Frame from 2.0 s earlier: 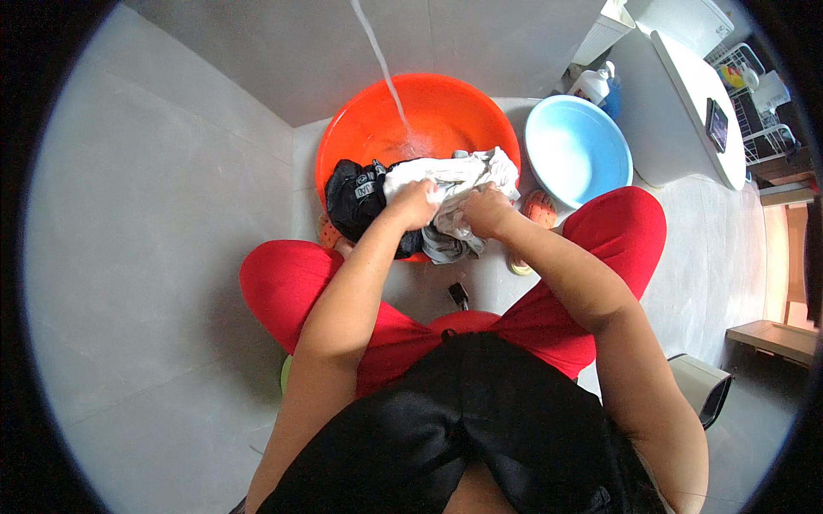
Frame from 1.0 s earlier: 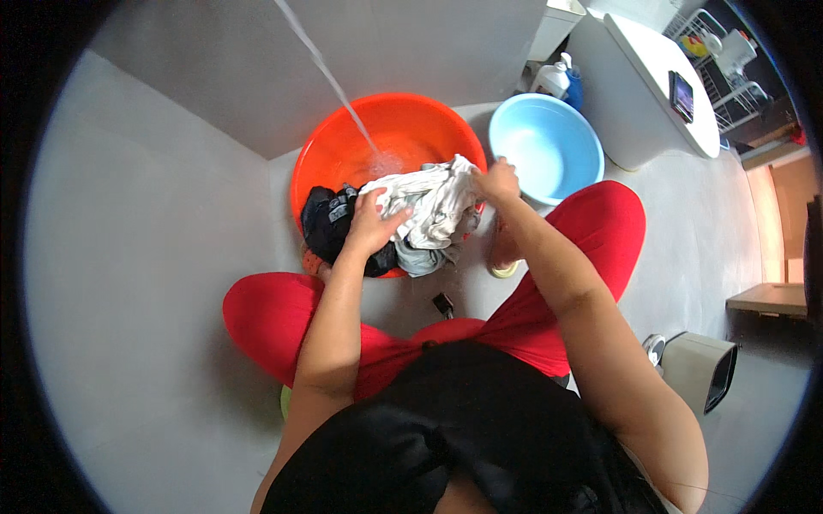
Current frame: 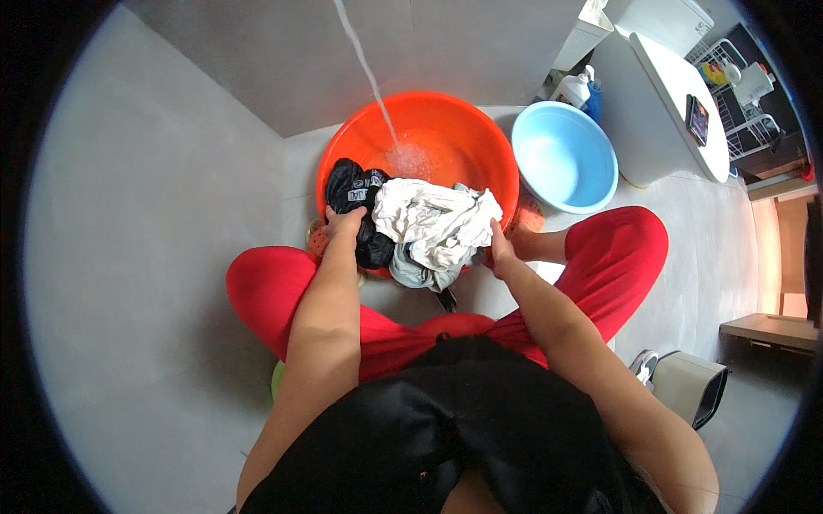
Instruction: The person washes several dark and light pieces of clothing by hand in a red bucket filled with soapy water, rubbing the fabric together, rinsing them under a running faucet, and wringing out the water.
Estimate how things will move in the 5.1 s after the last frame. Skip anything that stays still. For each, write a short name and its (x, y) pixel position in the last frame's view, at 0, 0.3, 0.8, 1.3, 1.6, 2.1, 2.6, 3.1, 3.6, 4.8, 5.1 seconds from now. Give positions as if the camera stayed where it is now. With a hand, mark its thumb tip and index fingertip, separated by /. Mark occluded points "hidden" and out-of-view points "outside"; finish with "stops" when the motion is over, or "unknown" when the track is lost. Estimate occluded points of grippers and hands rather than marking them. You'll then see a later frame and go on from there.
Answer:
white garment: (436, 221) (436, 221) (442, 221) (439, 229) (439, 228) (470, 138) (437, 133) (419, 162) (424, 156) (416, 162) (417, 160)
left hand: (363, 212)/(322, 207) (368, 205)/(329, 194) (376, 201)/(350, 185) (406, 229)/(387, 205) (397, 227)/(392, 193) (418, 225)/(409, 197) (413, 129)/(415, 112) (434, 190)/(417, 189) (432, 178)/(419, 181) (403, 180)/(399, 186) (407, 176)/(402, 184)
right hand: (489, 222)/(484, 236) (490, 233)/(481, 248) (442, 240)/(464, 211) (453, 232)/(467, 209) (468, 219)/(480, 209) (501, 58)/(499, 49) (483, 152)/(482, 136) (452, 207)/(449, 187) (459, 187)/(463, 170) (449, 195)/(443, 185) (456, 181)/(457, 173)

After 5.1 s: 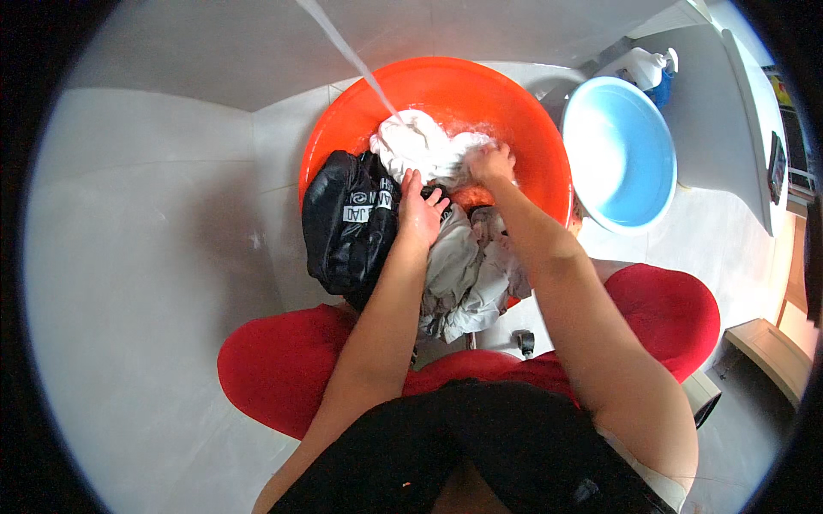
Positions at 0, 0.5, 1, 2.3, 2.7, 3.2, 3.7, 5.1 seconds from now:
white garment: (427, 150) (437, 174) (457, 168) (433, 160) (438, 169) (444, 169) (451, 164) (438, 148)
left hand: (413, 171)/(407, 172) (422, 165)/(442, 159) (443, 146)/(449, 139) (427, 160)/(446, 152) (424, 160)/(439, 153) (404, 172)/(411, 178) (409, 169)/(412, 175) (399, 165)/(401, 170)
right hand: (476, 164)/(478, 152) (433, 164)/(446, 155) (479, 129)/(488, 136) (431, 155)/(445, 138) (441, 150)/(458, 151) (443, 186)/(452, 155) (479, 167)/(481, 149) (451, 141)/(449, 135)

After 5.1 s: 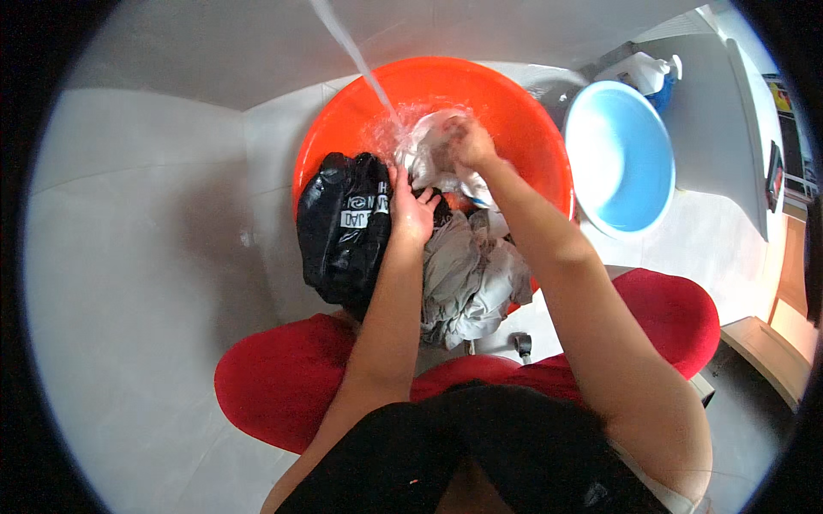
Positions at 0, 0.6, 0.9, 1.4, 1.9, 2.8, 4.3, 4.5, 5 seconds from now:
white garment: (437, 148) (439, 185) (466, 155) (440, 138) (468, 171) (458, 167) (447, 140) (437, 148) (434, 146)
left hand: (398, 166)/(399, 170) (410, 156)/(444, 151) (404, 166)/(396, 159) (405, 177)/(398, 171) (385, 158)/(411, 149) (397, 149)/(406, 139) (441, 205)/(431, 194) (455, 234)/(444, 218) (461, 239)/(449, 223)
right hand: (451, 141)/(449, 135) (411, 198)/(423, 173) (484, 118)/(500, 115) (450, 162)/(445, 150) (484, 165)/(471, 153) (462, 109)/(483, 116) (472, 167)/(468, 135) (445, 195)/(436, 176) (462, 185)/(457, 154)

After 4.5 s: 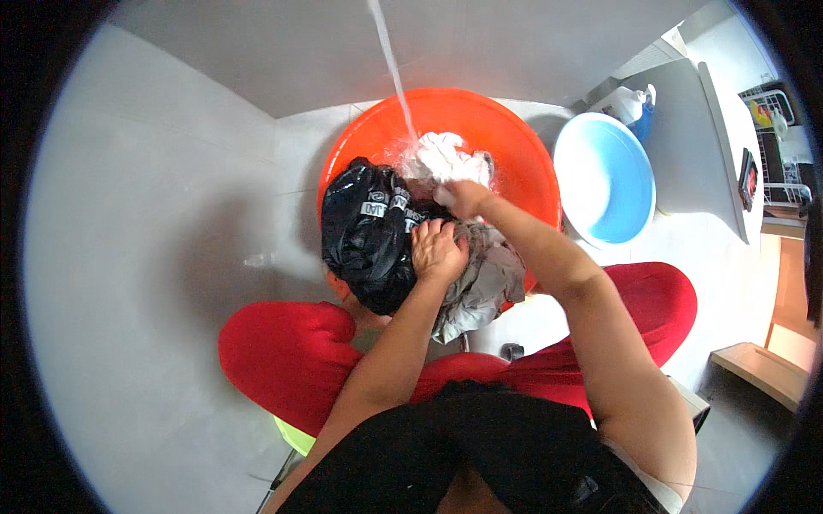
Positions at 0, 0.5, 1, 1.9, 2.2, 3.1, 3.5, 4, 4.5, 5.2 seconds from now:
white garment: (447, 164) (443, 170) (450, 179) (487, 151) (459, 188) (508, 196) (466, 191) (493, 162) (595, 186) (595, 186)
light grey garment: (489, 280) (489, 280) (489, 280) (489, 280) (489, 280) (489, 280) (489, 280) (489, 280) (489, 280) (557, 191)
left hand: (458, 237)/(449, 223) (463, 241)/(454, 226) (464, 238)/(452, 225) (444, 184)/(472, 170) (426, 189)/(455, 170) (469, 242)/(525, 224) (504, 243)/(494, 222) (523, 238)/(506, 193) (443, 191)/(418, 170) (433, 225)/(417, 214)
right hand: (451, 205)/(444, 190) (466, 204)/(463, 176) (490, 209)/(483, 191) (548, 111)/(567, 90) (503, 196)/(470, 191) (516, 135)/(501, 142) (434, 183)/(448, 168) (479, 147)/(490, 130) (546, 208)/(562, 166) (580, 144)/(573, 125)

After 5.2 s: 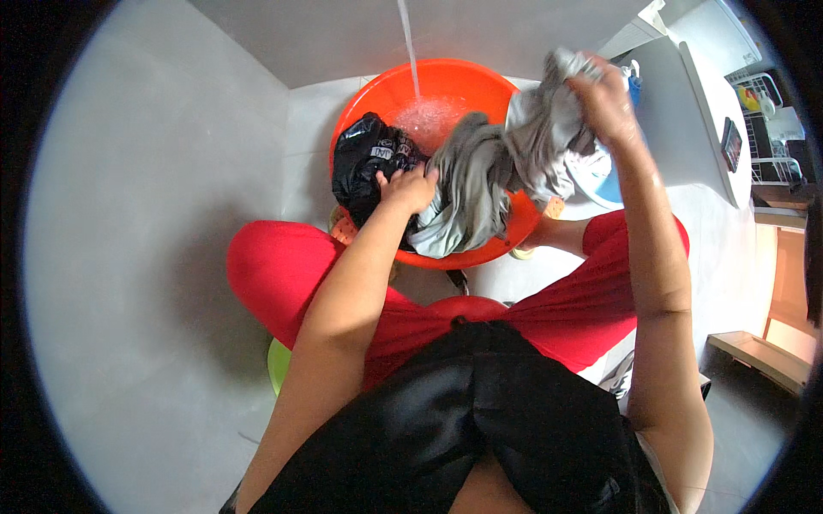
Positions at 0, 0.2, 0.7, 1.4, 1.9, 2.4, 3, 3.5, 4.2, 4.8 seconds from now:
light grey garment: (545, 126) (520, 86) (455, 140) (465, 117) (449, 133) (438, 130) (466, 145) (423, 121) (448, 121) (441, 117)
left hand: (436, 170)/(421, 165) (444, 202)/(431, 191) (470, 177)/(451, 153) (467, 220)/(460, 195) (448, 133)/(439, 135) (413, 115)/(438, 114) (412, 127)/(401, 138) (392, 114)/(418, 115) (396, 103)/(405, 113) (400, 120)/(406, 142)
right hand: (559, 82)/(554, 70) (538, 52)/(538, 43) (455, 164)/(458, 144) (462, 105)/(469, 103) (461, 160)/(444, 148) (409, 158)/(412, 137) (447, 158)/(447, 136) (430, 146)/(421, 126) (476, 114)/(480, 112) (439, 129)/(437, 117)

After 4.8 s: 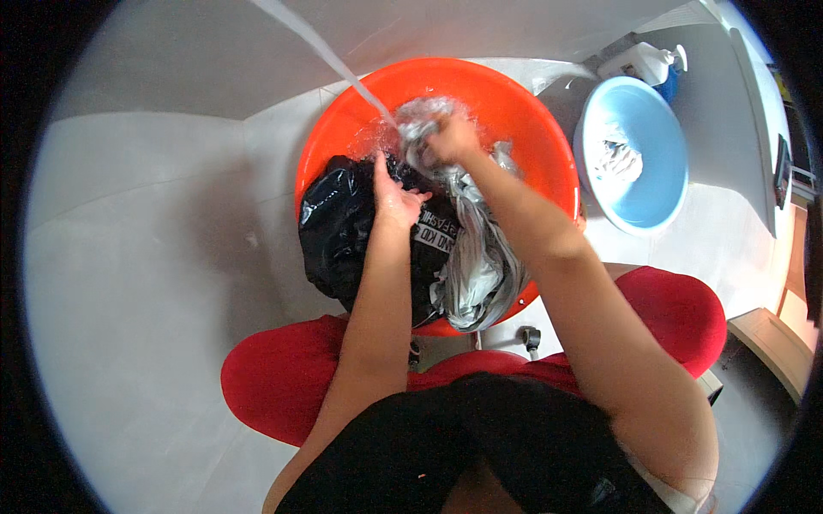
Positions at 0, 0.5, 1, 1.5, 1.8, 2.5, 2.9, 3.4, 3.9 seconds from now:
light grey garment: (431, 135) (398, 178) (430, 163) (437, 102) (443, 145) (433, 150) (398, 195) (428, 151) (431, 140)
left hand: (377, 149)/(393, 162) (368, 152)/(396, 138) (381, 140)/(375, 129) (295, 101)/(277, 80) (401, 150)/(384, 147) (385, 154)/(392, 165) (360, 152)/(405, 144) (404, 159)/(389, 154) (384, 158)/(386, 167)
right hand: (431, 146)/(426, 127) (381, 217)/(390, 166) (473, 120)/(469, 118) (600, 13)/(586, 18) (457, 129)/(476, 90) (455, 136)/(451, 124) (367, 253)/(376, 208) (460, 136)/(461, 106) (430, 135)/(420, 121)

